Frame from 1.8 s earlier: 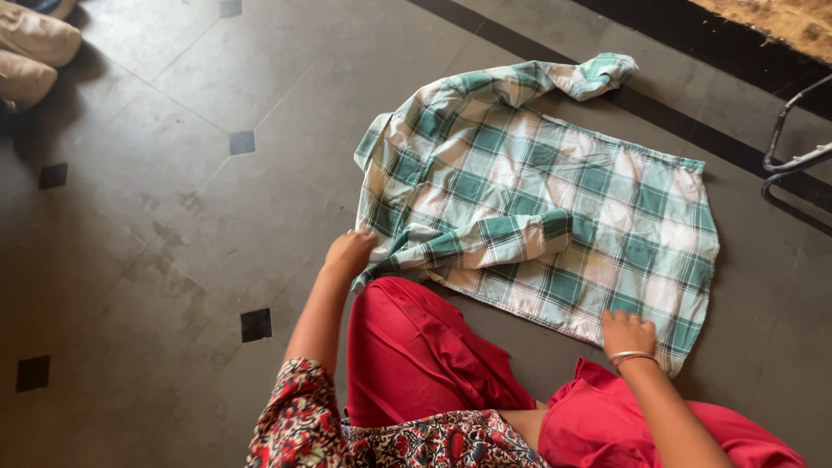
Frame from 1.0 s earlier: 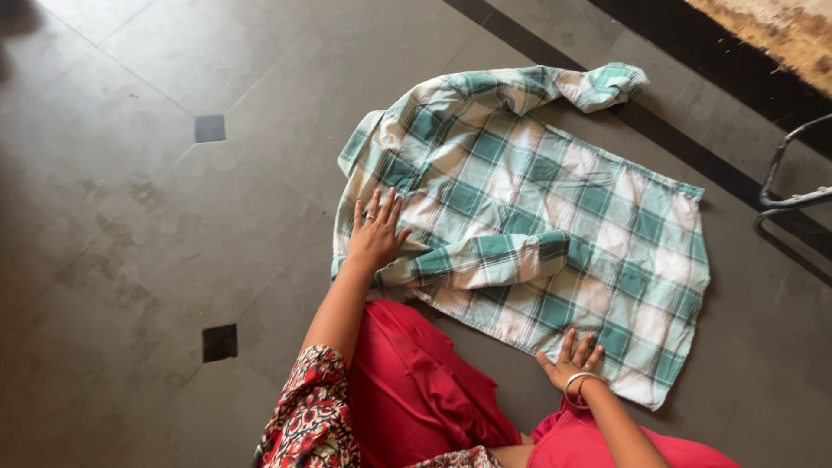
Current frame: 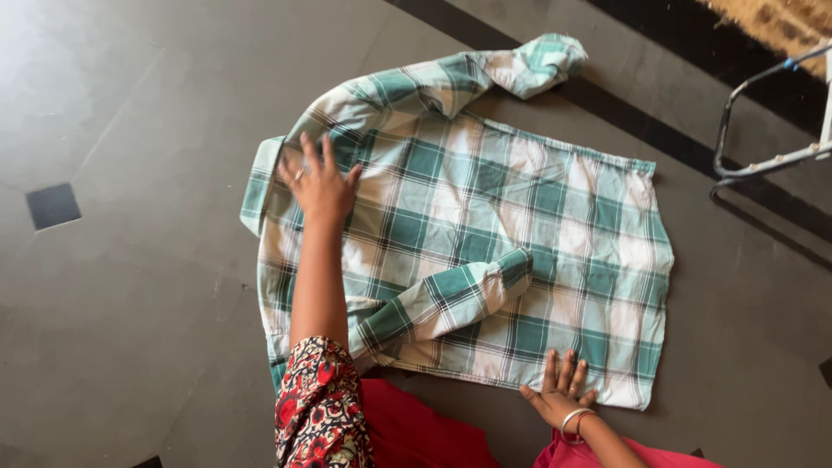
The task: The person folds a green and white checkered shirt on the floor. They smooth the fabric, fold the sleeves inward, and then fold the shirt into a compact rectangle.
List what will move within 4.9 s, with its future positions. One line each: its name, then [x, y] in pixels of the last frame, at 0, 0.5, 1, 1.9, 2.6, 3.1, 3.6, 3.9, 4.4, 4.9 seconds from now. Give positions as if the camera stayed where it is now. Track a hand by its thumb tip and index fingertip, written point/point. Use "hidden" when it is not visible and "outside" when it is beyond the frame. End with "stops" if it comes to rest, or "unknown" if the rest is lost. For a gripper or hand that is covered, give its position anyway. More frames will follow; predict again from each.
green and white checkered shirt: [462, 241] [459, 245] [471, 241] [492, 239] [487, 242] [491, 253] [505, 260] [501, 263] [487, 248] [497, 247]
left hand: [366, 170]/[335, 136] [379, 154]/[342, 119] [346, 293]/[321, 253] [310, 324]/[313, 291] [354, 300]/[330, 257] [348, 345]/[325, 313] [336, 361]/[315, 325] [360, 348]/[345, 316] [370, 333]/[352, 296] [346, 257]/[347, 252]
right hand: [521, 388]/[552, 351] [518, 400]/[550, 362] [508, 390]/[541, 352] [539, 399]/[564, 356] [555, 339]/[579, 305] [532, 395]/[542, 362] outside/[560, 437] [527, 455]/[526, 415] [570, 414]/[576, 386] [609, 413]/[616, 393]

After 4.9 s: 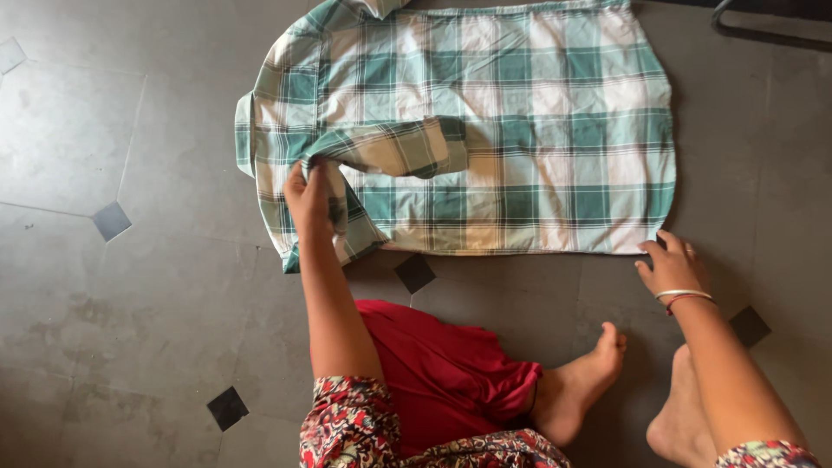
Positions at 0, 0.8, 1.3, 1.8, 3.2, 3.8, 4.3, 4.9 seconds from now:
left hand: [316, 160]/[319, 157] [315, 199]/[299, 186] [323, 227]/[255, 200] [315, 246]/[286, 234] [312, 183]/[274, 180] [299, 156]/[291, 159] [288, 193]/[257, 194] [290, 204]/[279, 207]
right hand: [638, 267]/[642, 247] [655, 227]/[651, 222] [651, 212]/[670, 201] [665, 218]/[680, 212] [605, 197]/[601, 194] [667, 219]/[666, 217] [641, 208]/[646, 203] [625, 146]/[646, 148]

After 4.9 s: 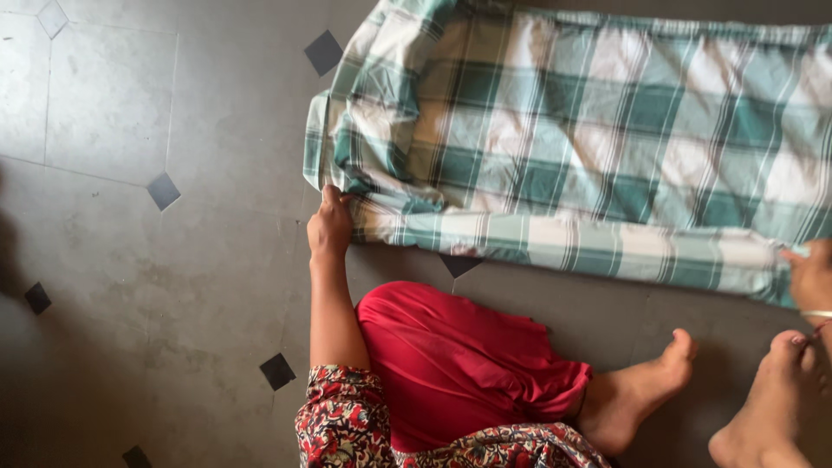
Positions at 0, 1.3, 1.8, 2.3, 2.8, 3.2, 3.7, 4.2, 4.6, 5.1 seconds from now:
green and white checkered shirt: [572, 149] [529, 127] [534, 132] [550, 135] [544, 136] [539, 136] [528, 145] [511, 134] stops
left hand: [347, 195]/[335, 195] [348, 207]/[338, 207] [342, 206]/[334, 211] [339, 198]/[333, 205] [334, 198]/[328, 203] [337, 196]/[323, 198] [376, 201]/[311, 179] [374, 205]/[319, 182] [371, 205]/[316, 184] [367, 208]/[316, 189]
right hand: [767, 226]/[797, 235] outside [525, 169]/[526, 140] [698, 220]/[712, 196] [557, 249]/[553, 214] [741, 226]/[792, 195] [397, 229]/[386, 193] [414, 145]/[397, 105] outside outside

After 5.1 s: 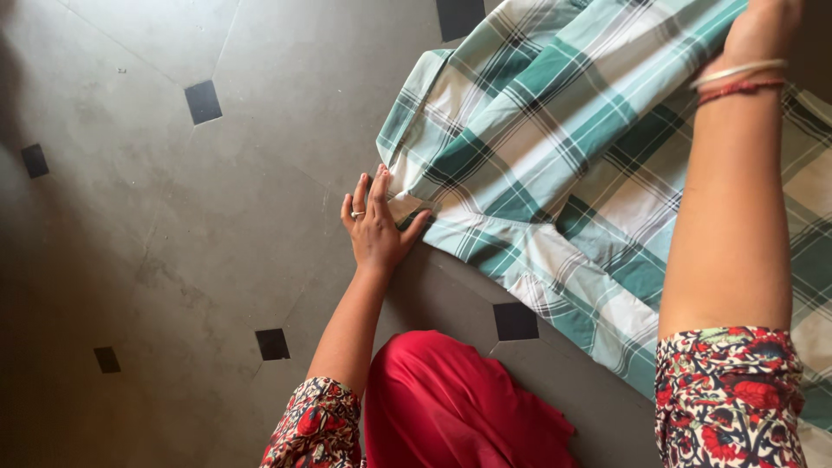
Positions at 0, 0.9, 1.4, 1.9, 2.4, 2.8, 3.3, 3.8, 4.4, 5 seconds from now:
green and white checkered shirt: [630, 208] [615, 193] [625, 188] [625, 187] [634, 196] [643, 192] [643, 198] [644, 199] [630, 193] [623, 190]
left hand: [428, 213]/[383, 172] [405, 220]/[417, 188] [421, 219]/[413, 185] stops
right hand: outside [488, 214]/[471, 179] [482, 191]/[462, 152] [694, 87]/[704, 74] [540, 179]/[556, 134] [582, 141]/[635, 84] [610, 135]/[647, 96] [599, 152]/[599, 139] [613, 87]/[653, 35] [607, 68]/[622, 14]

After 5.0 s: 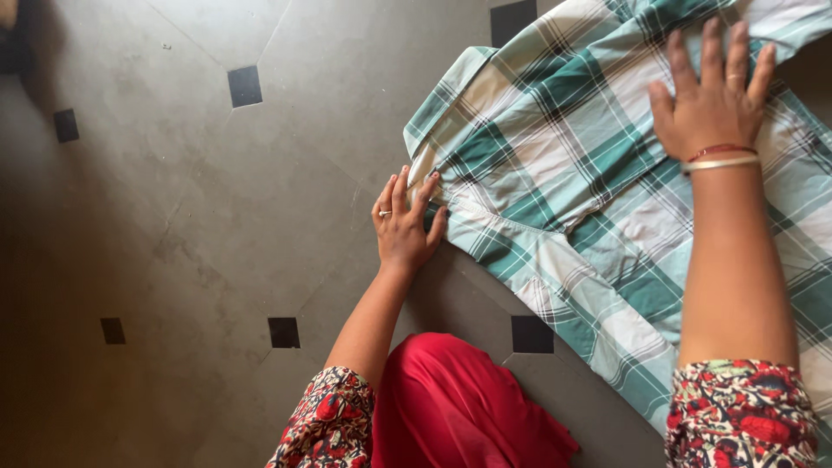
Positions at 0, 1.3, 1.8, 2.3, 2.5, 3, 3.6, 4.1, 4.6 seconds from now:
green and white checkered shirt: [643, 208] [644, 234] [663, 243] [686, 263] [695, 278] [704, 282] [709, 275] [689, 270] [659, 234]
left hand: [443, 209]/[434, 174] [443, 205]/[432, 172] [438, 196]/[433, 166] [486, 171]/[486, 133] [596, 231]/[564, 181] [474, 181]/[441, 139] [427, 201]/[384, 160] [426, 201]/[382, 163] [424, 205]/[381, 166]
right hand: [646, 85]/[669, 31] [511, 278]/[549, 231] [817, 467]/outside [651, 374]/[694, 362] [629, 362]/[671, 341] [703, 421]/[749, 402] [712, 430]/[766, 424] [482, 241]/[493, 200] [646, 95]/[680, 41]

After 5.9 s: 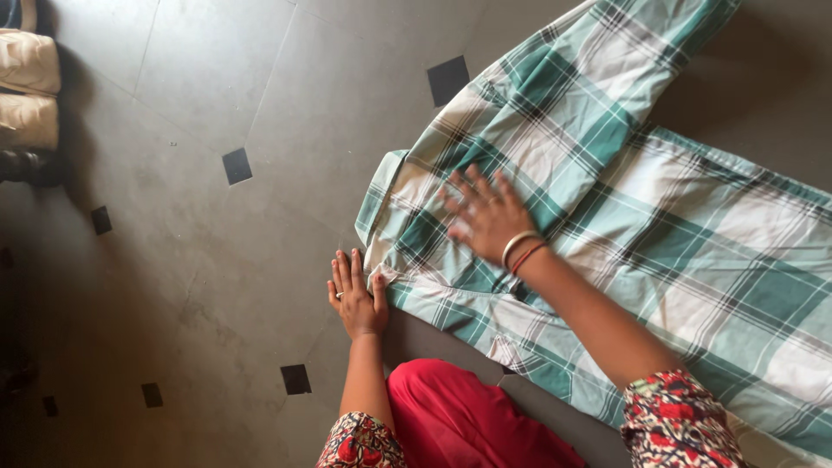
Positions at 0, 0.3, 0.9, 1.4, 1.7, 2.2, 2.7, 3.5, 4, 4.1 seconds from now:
green and white checkered shirt: [605, 260] [594, 259] [596, 257] [598, 231] [604, 229] [602, 241] [615, 263] [673, 285] [664, 273] [669, 275]
right hand: [448, 237]/[440, 196] [503, 165]/[504, 112] [449, 248]/[444, 201] [671, 60]/[727, 36] [709, 42]/[703, 31] [722, 97]/[773, 56] [622, 278]/[684, 240] [587, 323]/[614, 289] stops

